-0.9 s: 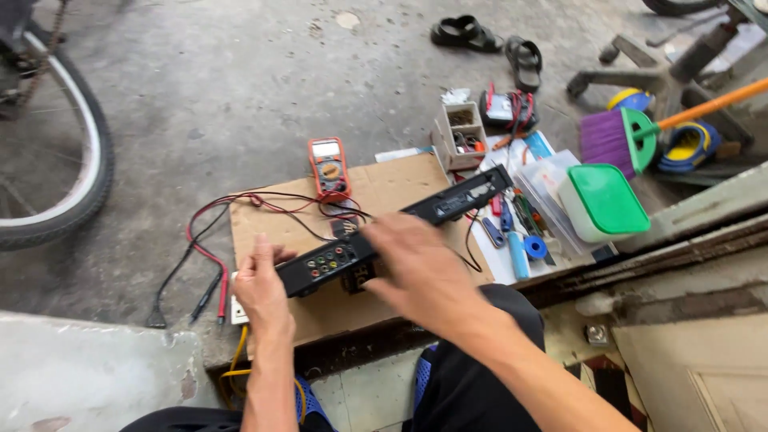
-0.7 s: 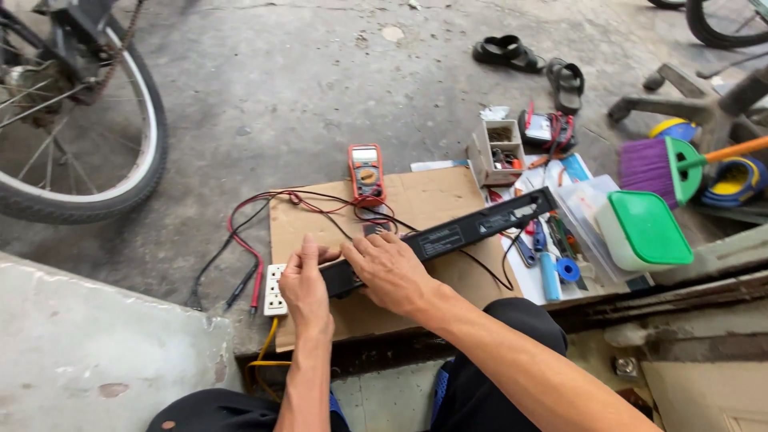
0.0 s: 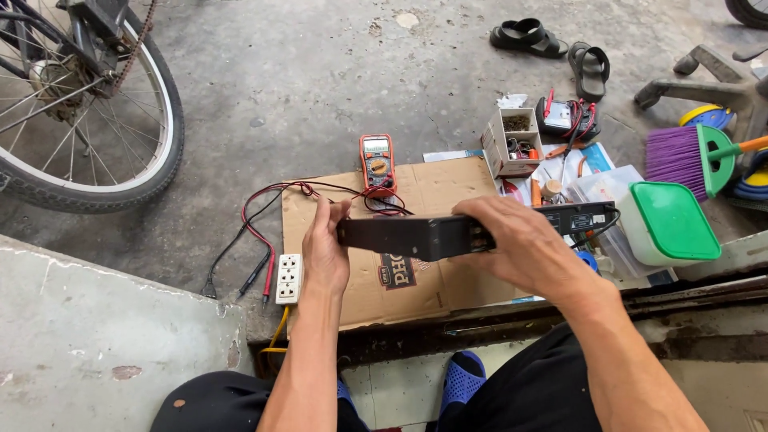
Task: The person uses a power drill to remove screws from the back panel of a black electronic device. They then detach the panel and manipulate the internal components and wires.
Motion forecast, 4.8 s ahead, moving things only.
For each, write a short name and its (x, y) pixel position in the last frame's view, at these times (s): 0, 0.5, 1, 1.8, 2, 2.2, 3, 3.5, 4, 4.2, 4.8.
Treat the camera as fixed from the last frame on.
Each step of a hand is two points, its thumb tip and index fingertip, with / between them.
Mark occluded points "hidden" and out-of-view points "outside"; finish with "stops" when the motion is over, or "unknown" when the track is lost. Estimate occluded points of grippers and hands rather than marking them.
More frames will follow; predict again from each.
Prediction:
black DVD player: (456, 235) (399, 216) (436, 196) (406, 151) (394, 149) (393, 148) (350, 207) (350, 207) (350, 207) (350, 207) (357, 185)
left hand: (321, 196)/(339, 205) (242, 146)/(281, 175) (329, 118)/(339, 136) (272, 54)/(278, 46) (251, 84)/(259, 88) (263, 100)/(271, 98) (387, 163)/(353, 117) (388, 231)/(369, 221) (396, 229)/(372, 225) (391, 224)/(367, 221) (296, 192)/(270, 161)
right hand: (460, 262)/(454, 213) (467, 246)/(480, 188) (473, 230)/(477, 194) (347, 186)/(341, 112) (340, 185)/(337, 116) (344, 180)/(341, 114) (420, 165)/(404, 158) (420, 239)/(409, 231) (418, 234)/(412, 236) (418, 229)/(408, 231) (427, 153)/(416, 160)

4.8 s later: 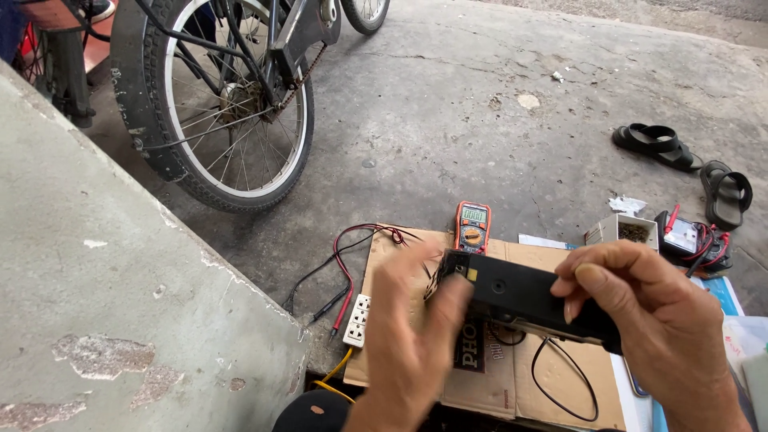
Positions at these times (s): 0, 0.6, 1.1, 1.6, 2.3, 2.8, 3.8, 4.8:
black DVD player: (534, 300) (573, 311) (566, 312) (588, 308) (585, 309) (587, 310) (591, 312) (593, 312)
left hand: (467, 284)/(443, 244) (480, 303)/(491, 276) (480, 297)/(487, 275) (535, 336)/(510, 273) (537, 342)/(508, 282) (536, 341)/(514, 281) (540, 343)/(517, 281) (536, 337)/(504, 265)
right hand: (588, 273)/(570, 275) (636, 239)/(629, 249) (600, 250)/(594, 258) (565, 275)/(560, 279) (532, 300)/(531, 298) (524, 297)/(533, 303) (537, 312)/(534, 306) (528, 308)/(539, 304)

